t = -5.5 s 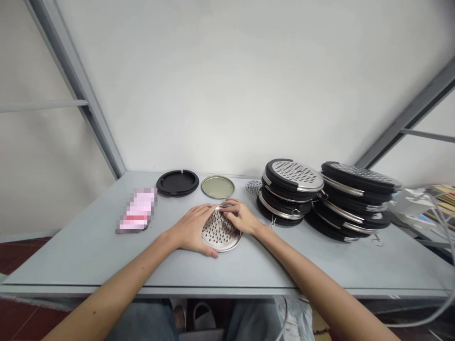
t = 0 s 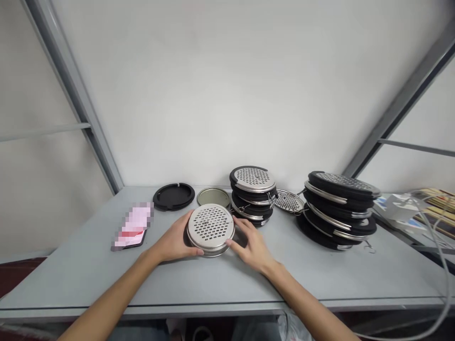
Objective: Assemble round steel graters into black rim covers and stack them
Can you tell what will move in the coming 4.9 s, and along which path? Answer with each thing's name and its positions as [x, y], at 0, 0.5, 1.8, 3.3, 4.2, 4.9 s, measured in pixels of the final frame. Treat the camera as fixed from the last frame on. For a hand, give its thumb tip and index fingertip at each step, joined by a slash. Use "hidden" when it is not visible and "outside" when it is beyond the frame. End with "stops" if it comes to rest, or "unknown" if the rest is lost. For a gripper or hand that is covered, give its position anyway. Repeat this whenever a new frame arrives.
round steel tray with toothed insert: [212, 252] [211, 253] [214, 233] hidden hidden hidden
perforated steel lid: [211, 225] [211, 230] [214, 225] [216, 231] [220, 240] [215, 246]
black rim cover: [174, 195] [174, 195] [174, 195] [175, 195] [207, 219] [212, 226]
left hand: [204, 253]/[200, 207] [200, 259]/[198, 216] [194, 229]/[201, 222] [184, 209]/[184, 198] [180, 238]/[194, 227] [180, 226]/[193, 213]
right hand: [227, 242]/[230, 215] [223, 254]/[229, 218] [232, 234]/[228, 217] [228, 254]/[216, 244] [230, 230]/[239, 200] [230, 230]/[220, 228]

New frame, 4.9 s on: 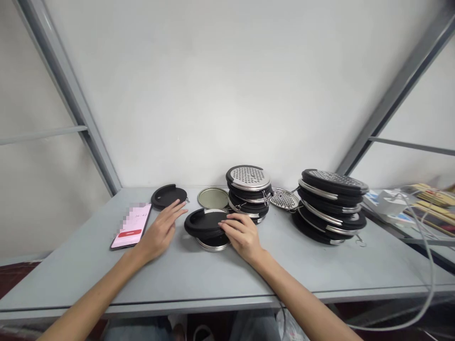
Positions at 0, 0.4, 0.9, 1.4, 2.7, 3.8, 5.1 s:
perforated steel lid: [213, 243] [213, 243] [213, 227] [223, 213] [204, 229] [205, 221] [271, 190]
black rim cover: [208, 224] [204, 220] [184, 208] [193, 226] [199, 232] [199, 223] [269, 196]
left hand: [177, 225]/[190, 212] [190, 236]/[198, 226] [175, 228]/[181, 216] [177, 240]/[186, 231] [189, 255]/[192, 210] [180, 224]/[194, 218] [185, 227]/[187, 209]
right hand: [226, 228]/[216, 226] [216, 241]/[213, 219] [216, 250]/[212, 235] [239, 231]/[234, 216] [219, 248]/[217, 220] [219, 231]/[219, 212] [287, 214]/[286, 202]

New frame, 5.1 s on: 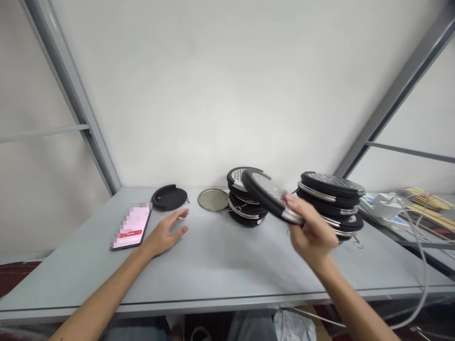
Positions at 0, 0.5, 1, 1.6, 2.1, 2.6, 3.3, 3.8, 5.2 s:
perforated steel lid: [273, 192] [250, 167] [250, 171] stops
black rim cover: [271, 198] [248, 172] [249, 176] stops
greenish round metal tray: [213, 199] [213, 199] [213, 199] [213, 199] [198, 218] [200, 223] stops
left hand: [186, 228]/[188, 210] [185, 228]/[191, 218] [186, 226]/[190, 226] [188, 230]/[191, 228] [189, 233]/[193, 223] [191, 241]/[195, 236] [191, 238]/[195, 234] stops
right hand: [288, 216]/[287, 204] [262, 179]/[251, 171] [261, 190]/[256, 176] [200, 232]/[202, 212] [206, 239]/[201, 234] [219, 239]/[216, 243] unknown

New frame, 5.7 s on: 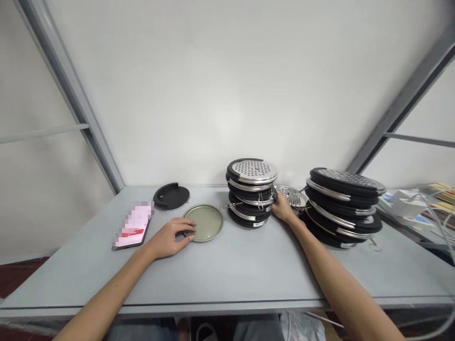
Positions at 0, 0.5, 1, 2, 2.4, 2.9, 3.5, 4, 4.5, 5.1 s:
greenish round metal tray: [203, 223] [202, 223] [207, 227] [208, 235] [208, 237] stops
flat steel grater disc: hidden [279, 174] [287, 133] [208, 231] [208, 232] [204, 239] stops
left hand: [192, 237]/[196, 231] [192, 237]/[196, 232] [194, 243]/[199, 241] [191, 233]/[195, 218] [190, 233]/[196, 218] [189, 232]/[198, 220] [191, 238]/[197, 220] [191, 238]/[196, 220] [191, 238]/[196, 219] [194, 246]/[197, 224]
right hand: [268, 200]/[262, 196] [276, 189]/[270, 186] [293, 152]/[293, 149] [222, 237]/[220, 237] [222, 242]/[219, 241] [217, 248]/[216, 246] [222, 249]/[216, 223] [221, 246]/[213, 235] [215, 250]/[212, 238] [216, 233]/[212, 220]

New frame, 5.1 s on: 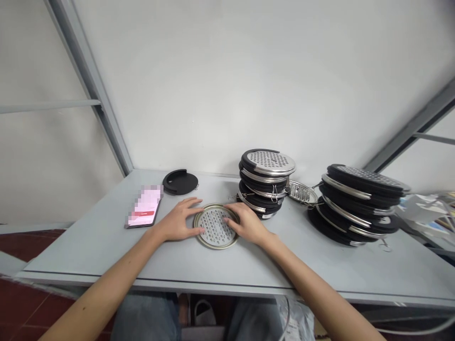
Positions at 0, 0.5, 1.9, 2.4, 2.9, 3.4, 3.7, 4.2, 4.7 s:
greenish round metal tray: [217, 226] [216, 227] [216, 233] [219, 235] stops
flat steel grater disc: [217, 226] [215, 227] [217, 226] [217, 231] [218, 234] [218, 234] [219, 235] [219, 237] [218, 239]
left hand: [204, 231]/[206, 211] [202, 239]/[207, 208] [199, 243]/[206, 203] [200, 242]/[209, 213] [200, 241]/[209, 213] [200, 242]/[209, 212] [202, 241]/[210, 213] [204, 238]/[209, 223] [204, 233]/[211, 219]
right hand: [225, 220]/[222, 208] [217, 227]/[218, 212] [226, 212]/[223, 213] [225, 216]/[222, 219] [230, 219]/[226, 223] [227, 221]/[226, 223] [229, 221]/[228, 224] [225, 221]/[226, 225] [215, 229]/[212, 216]

